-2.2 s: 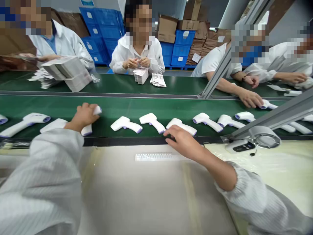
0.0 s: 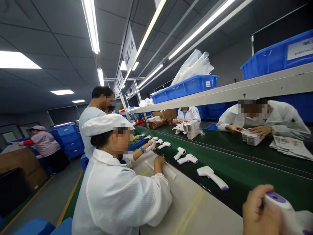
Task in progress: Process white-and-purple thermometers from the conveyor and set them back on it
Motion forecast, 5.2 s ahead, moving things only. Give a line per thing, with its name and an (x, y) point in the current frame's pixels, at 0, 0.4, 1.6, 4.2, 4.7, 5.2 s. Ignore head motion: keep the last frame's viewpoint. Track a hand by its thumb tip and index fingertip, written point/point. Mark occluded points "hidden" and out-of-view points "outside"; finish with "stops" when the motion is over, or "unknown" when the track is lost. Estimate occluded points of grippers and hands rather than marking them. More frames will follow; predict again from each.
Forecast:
white-and-purple thermometer: (285, 214) (256, 186) outside stops
white-and-purple thermometer: (212, 176) (212, 176) (258, 208) hidden hidden hidden
white-and-purple thermometer: hidden hidden (201, 152) (201, 152) (223, 164) (274, 191)
left hand: (275, 199)/(264, 185) (251, 197)/(240, 187) (259, 194)/(246, 169) (219, 155)/(217, 151) unknown

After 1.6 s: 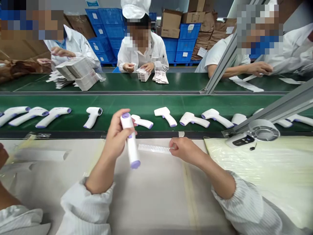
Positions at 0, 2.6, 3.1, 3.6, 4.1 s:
white-and-purple thermometer: (131, 140) (205, 115) stops
white-and-purple thermometer: (53, 116) (53, 116) (78, 122) (118, 131) (173, 159)
left hand: (134, 127)/(127, 110) (114, 105)/(113, 102) unknown
right hand: (172, 150)/(170, 151) (165, 137)/(162, 135) (167, 144)/(164, 140) (171, 150)/(168, 152) (173, 133)/(174, 135)

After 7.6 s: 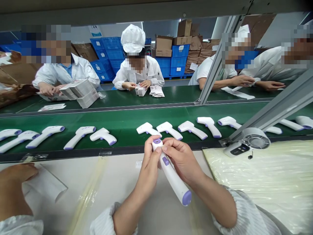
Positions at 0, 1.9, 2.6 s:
white-and-purple thermometer: (171, 171) (151, 128) (151, 128)
white-and-purple thermometer: (79, 136) hidden (175, 171)
right hand: (161, 147)/(164, 151) (165, 134)/(168, 138) (166, 143)/(168, 147)

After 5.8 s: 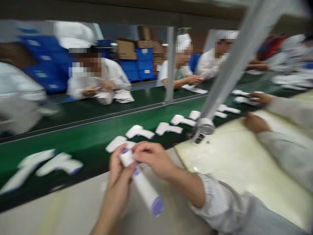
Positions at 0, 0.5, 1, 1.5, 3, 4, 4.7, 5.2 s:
white-and-purple thermometer: (141, 181) (131, 197) (138, 190) (116, 164) (156, 132) stops
white-and-purple thermometer: (27, 168) (27, 168) (27, 168) (27, 168) (98, 210) (82, 225) (104, 156) (142, 134)
white-and-purple thermometer: hidden hidden hidden hidden outside outside outside (54, 156)
left hand: (130, 163)/(120, 148) (130, 168)/(124, 151) (123, 162)/(123, 153) (105, 157)/(101, 146) (125, 170)/(118, 152) (111, 163)/(113, 158) (104, 138)/(109, 129) (73, 144)/(68, 130)
right hand: (125, 160)/(130, 159) (127, 164)/(130, 166) (124, 164)/(129, 164) (122, 176)/(115, 163) (117, 166)/(124, 168) (120, 161)/(125, 161) (125, 154)/(131, 136) (130, 139)/(133, 141)

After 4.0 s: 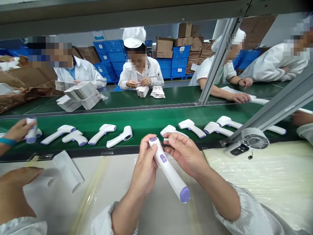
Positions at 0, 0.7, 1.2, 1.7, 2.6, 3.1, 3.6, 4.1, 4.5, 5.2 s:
white-and-purple thermometer: (169, 169) (155, 134) (190, 124) stops
white-and-purple thermometer: (102, 133) (102, 133) (120, 125) (177, 165) (179, 163) (147, 147) (152, 124) (162, 125) stops
white-and-purple thermometer: hidden (69, 132) (69, 132) (69, 132) (69, 132) (69, 132) (106, 131) (112, 128) (130, 151) (134, 155)
left hand: (157, 142)/(155, 139) (146, 121)/(150, 115) (125, 121)/(123, 110) (169, 142)/(161, 131) (162, 140)/(162, 133) (138, 140)/(136, 131) (118, 131)/(117, 125) (114, 122)/(105, 111) (132, 138)/(124, 126) (137, 140)/(130, 130)
right hand: (167, 141)/(167, 144) (160, 139)/(165, 126) (168, 128)/(169, 131) (165, 142)/(168, 145) (164, 141)/(168, 143) (152, 151)/(149, 147) (160, 132)/(156, 127) (161, 153)/(159, 156) (157, 159)/(154, 161) (157, 158)/(155, 160)

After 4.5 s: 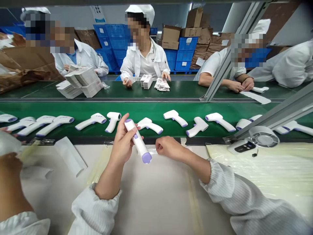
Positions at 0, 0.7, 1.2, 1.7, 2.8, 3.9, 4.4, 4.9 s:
white-and-purple thermometer: (138, 140) (141, 143) (174, 157) (174, 157) (197, 116) stops
white-and-purple thermometer: (91, 121) (91, 121) (91, 121) (91, 121) (128, 127) (174, 158) (162, 136) (166, 119)
white-and-purple thermometer: hidden (74, 120) (74, 120) (74, 120) (74, 120) (74, 120) (74, 120) (127, 121)
left hand: (138, 127)/(128, 115) (144, 130)/(136, 120) (163, 140)/(157, 127) (159, 135)/(157, 128) (129, 118)/(123, 107) (162, 135)/(160, 129) (152, 123)/(151, 115) (134, 118)/(134, 106)
right hand: (160, 151)/(157, 152) (161, 150)/(159, 152) (162, 135)/(164, 138) (163, 134)/(165, 136) (160, 147)/(158, 147) (165, 135)/(166, 137) (165, 135)/(161, 129) (162, 140)/(157, 138)

